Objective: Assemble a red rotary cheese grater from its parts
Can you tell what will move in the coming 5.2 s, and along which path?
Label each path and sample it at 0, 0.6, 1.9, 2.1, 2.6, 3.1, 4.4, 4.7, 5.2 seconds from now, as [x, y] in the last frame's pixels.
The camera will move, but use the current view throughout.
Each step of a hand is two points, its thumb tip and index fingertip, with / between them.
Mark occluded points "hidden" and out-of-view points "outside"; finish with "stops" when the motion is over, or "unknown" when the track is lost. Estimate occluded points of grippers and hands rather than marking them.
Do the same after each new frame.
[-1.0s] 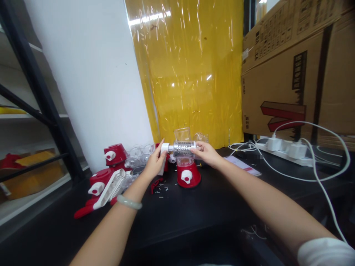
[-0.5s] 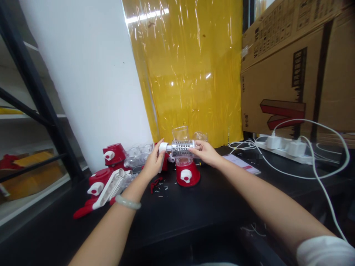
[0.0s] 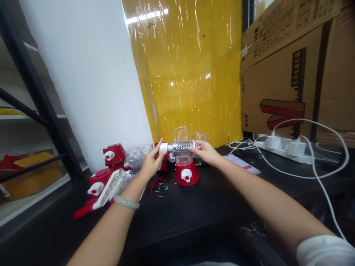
white crank handle with red grip: [159, 155] [163, 162] [160, 162] [163, 163] [156, 162] hidden [161, 134] [164, 150] [173, 170]
right hand: [187, 149]/[187, 147] [186, 150]/[187, 148] [186, 149]/[187, 150] [187, 149]/[189, 151] [188, 149]/[187, 151] [187, 150]/[186, 150] [191, 146]/[189, 138] [196, 144]/[192, 137] [196, 143]/[190, 139]

